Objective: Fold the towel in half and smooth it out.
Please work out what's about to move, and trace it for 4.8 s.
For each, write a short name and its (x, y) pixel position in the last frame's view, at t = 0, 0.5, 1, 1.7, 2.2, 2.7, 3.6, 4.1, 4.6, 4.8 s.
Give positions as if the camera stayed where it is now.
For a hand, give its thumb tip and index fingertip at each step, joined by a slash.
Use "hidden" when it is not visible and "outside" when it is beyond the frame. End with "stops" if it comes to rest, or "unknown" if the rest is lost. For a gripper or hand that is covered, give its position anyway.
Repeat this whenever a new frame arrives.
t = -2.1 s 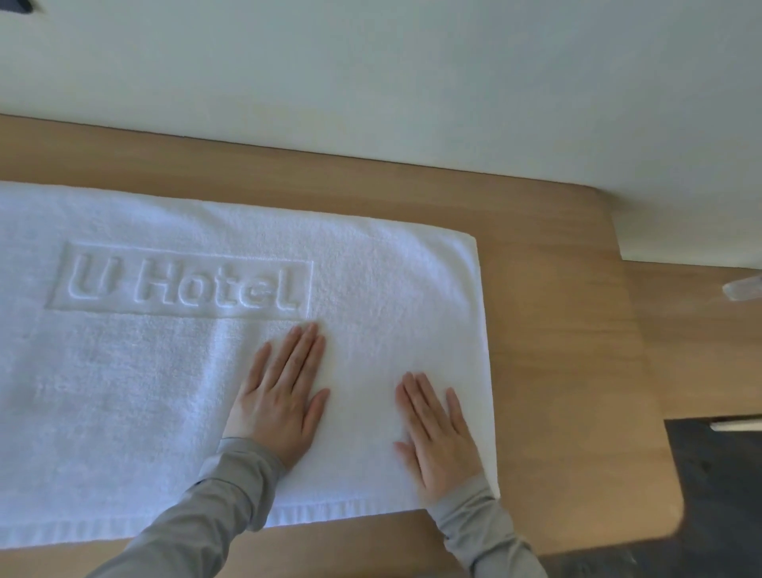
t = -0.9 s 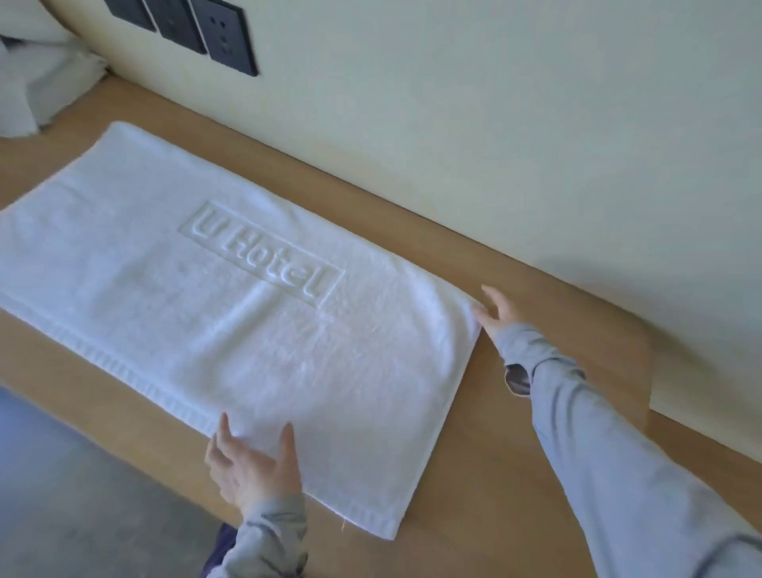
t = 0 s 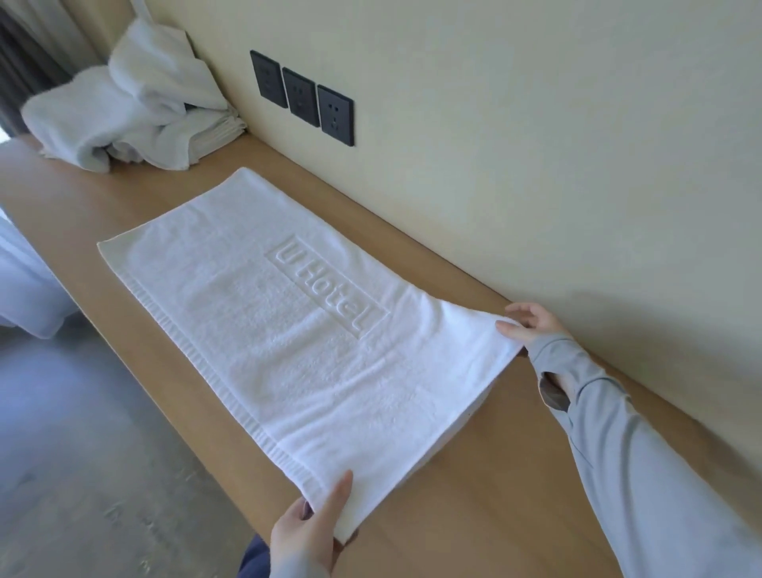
white towel with embossed U Hotel logo: (286, 331) (259, 290) (180, 216) (203, 234) (196, 241) (202, 238) (216, 245) (216, 245) (238, 263) (225, 255)
left hand: (353, 476)/(344, 486) (207, 366)/(184, 325) (77, 225)/(84, 232) (117, 211)/(129, 234) (114, 221)/(110, 237) (154, 222)/(161, 222) (153, 222)/(154, 211) (235, 293)/(232, 280) (185, 258)/(171, 244) (143, 269)/(137, 293)
right hand: (495, 326)/(503, 312) (395, 209)/(397, 180) (245, 103)/(250, 108) (235, 176)/(221, 171) (223, 174)/(226, 176) (183, 211)/(182, 202) (304, 222)/(316, 201) (293, 249)/(299, 230) (308, 208)/(327, 199) (286, 199)/(312, 203)

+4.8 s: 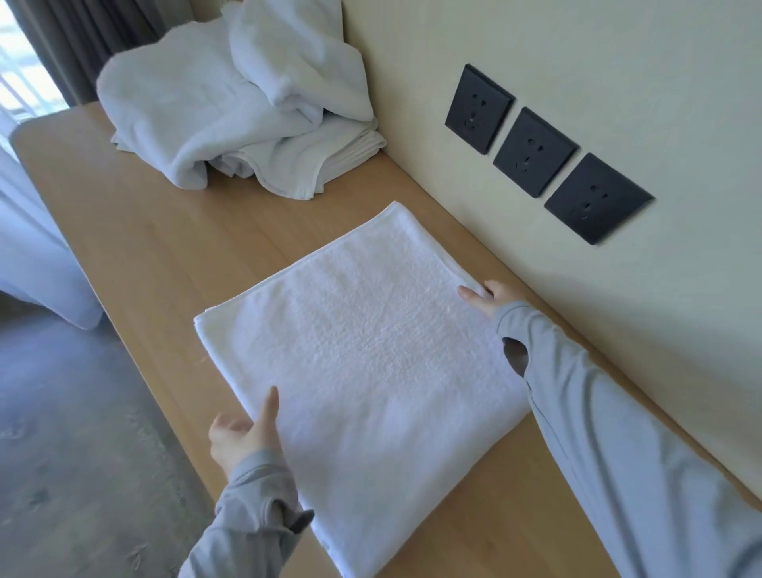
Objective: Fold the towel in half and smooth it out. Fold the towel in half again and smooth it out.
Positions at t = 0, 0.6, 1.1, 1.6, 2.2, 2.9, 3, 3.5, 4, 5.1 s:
white towel with embossed U Hotel logo: (375, 364) (400, 389) (444, 442) (449, 438) (445, 443) (504, 418) (515, 397) (490, 389) (503, 385) (505, 384)
left hand: (272, 389)/(254, 413) (291, 316)/(267, 356) (400, 319)/(387, 300) (415, 375)/(426, 336) (265, 482)/(353, 405) (413, 313)/(427, 301) (448, 258)/(447, 263) (458, 253)/(430, 276) (494, 270)/(471, 250) (464, 318)/(471, 272)
right hand: (458, 285)/(479, 286) (518, 336)/(538, 362) (565, 519)/(567, 558) (536, 510)/(570, 486) outside (668, 577)/(682, 562) (704, 510)/(700, 514) (646, 424)/(619, 446) (637, 426)/(617, 456) (592, 442)/(626, 423)

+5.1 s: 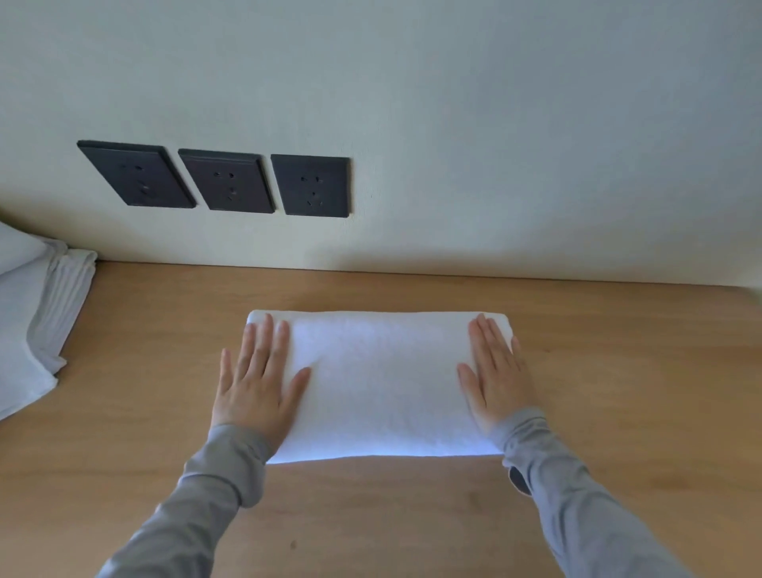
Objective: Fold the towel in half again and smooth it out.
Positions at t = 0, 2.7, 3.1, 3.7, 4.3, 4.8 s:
white towel with embossed U Hotel logo: (381, 381) (602, 368) outside (713, 330) (728, 318) (704, 317)
left hand: (303, 369)/(278, 320) (500, 351)/(483, 367) (741, 284)/(700, 306) (657, 320)/(587, 337) (680, 297)/(619, 322) (605, 277)/(592, 286)

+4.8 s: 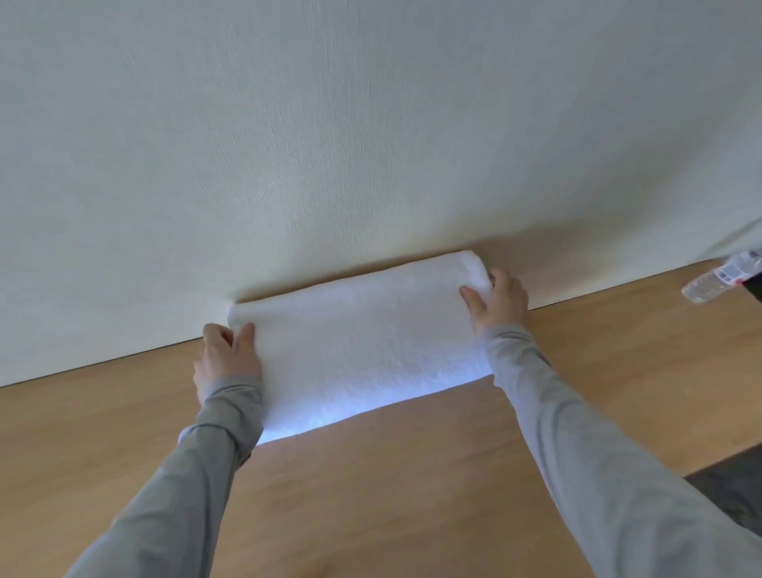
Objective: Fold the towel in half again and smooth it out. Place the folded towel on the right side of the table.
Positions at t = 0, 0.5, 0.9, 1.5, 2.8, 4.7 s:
left hand: (241, 327)/(229, 342) (366, 343)/(355, 301) (325, 354)/(307, 307) (202, 351)/(186, 311) unknown
right hand: (465, 290)/(490, 281) (386, 321)/(381, 285) (425, 326)/(425, 287) (396, 278)/(397, 241) unknown

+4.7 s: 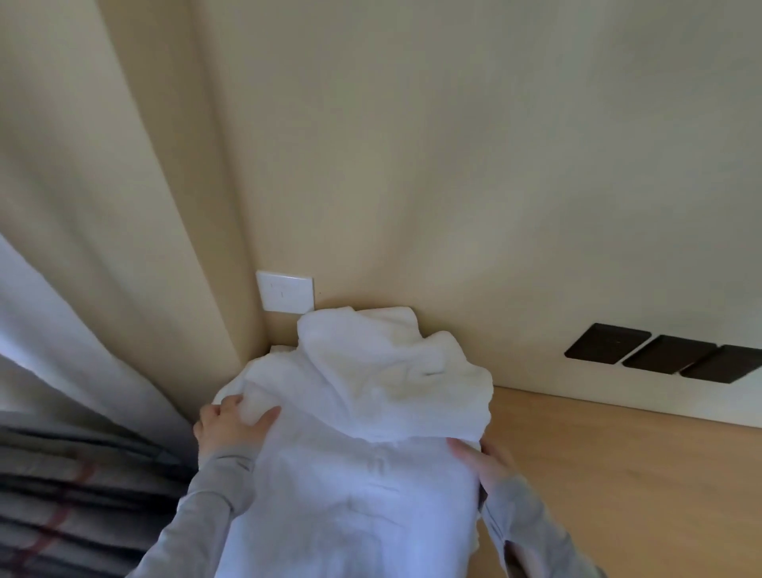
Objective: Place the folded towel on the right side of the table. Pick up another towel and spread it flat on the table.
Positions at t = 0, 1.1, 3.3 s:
white hotel towel, wrinkled: (357, 471) (677, 514) outside
left hand: (275, 408)/(235, 397) (533, 295)/(489, 269) (720, 561)/(692, 565)
right hand: (442, 446)/(444, 441) outside outside

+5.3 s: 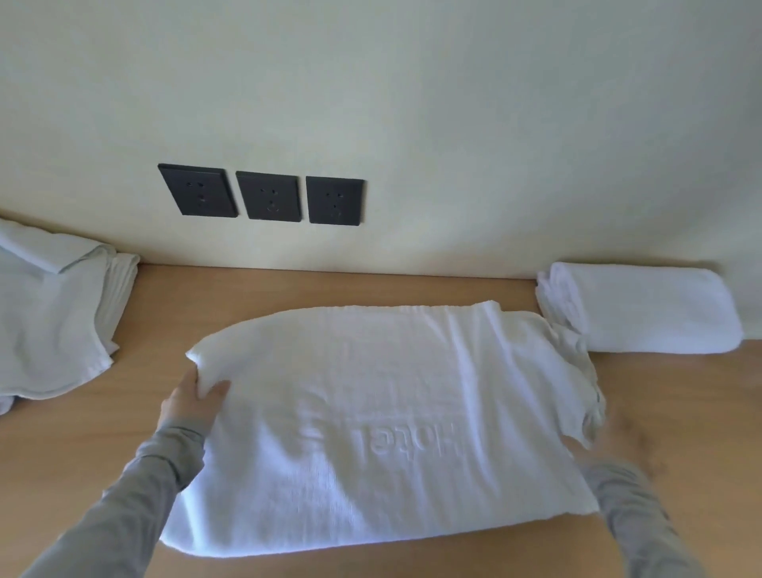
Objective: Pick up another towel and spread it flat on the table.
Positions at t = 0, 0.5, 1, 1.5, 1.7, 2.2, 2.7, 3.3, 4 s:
white hotel towel, wrinkled: (387, 423) (402, 415) (356, 380) (343, 357) (343, 350) (336, 347) (328, 349) (331, 356) (298, 372)
left hand: (227, 382)/(207, 376) (210, 459)/(184, 448) (181, 488)/(174, 479) (211, 352)/(196, 334) (206, 355)/(199, 324) (209, 345)/(201, 326) (201, 347)/(192, 329) (201, 348)/(197, 328) (212, 339)/(206, 322)
right hand: (564, 433)/(621, 409) (272, 409)/(267, 376) (229, 332)/(228, 321) (223, 327)/(213, 321) (222, 328)/(216, 318) (210, 325)/(212, 320) (207, 314)/(199, 306) (205, 318)/(203, 309) (242, 323)/(231, 317)

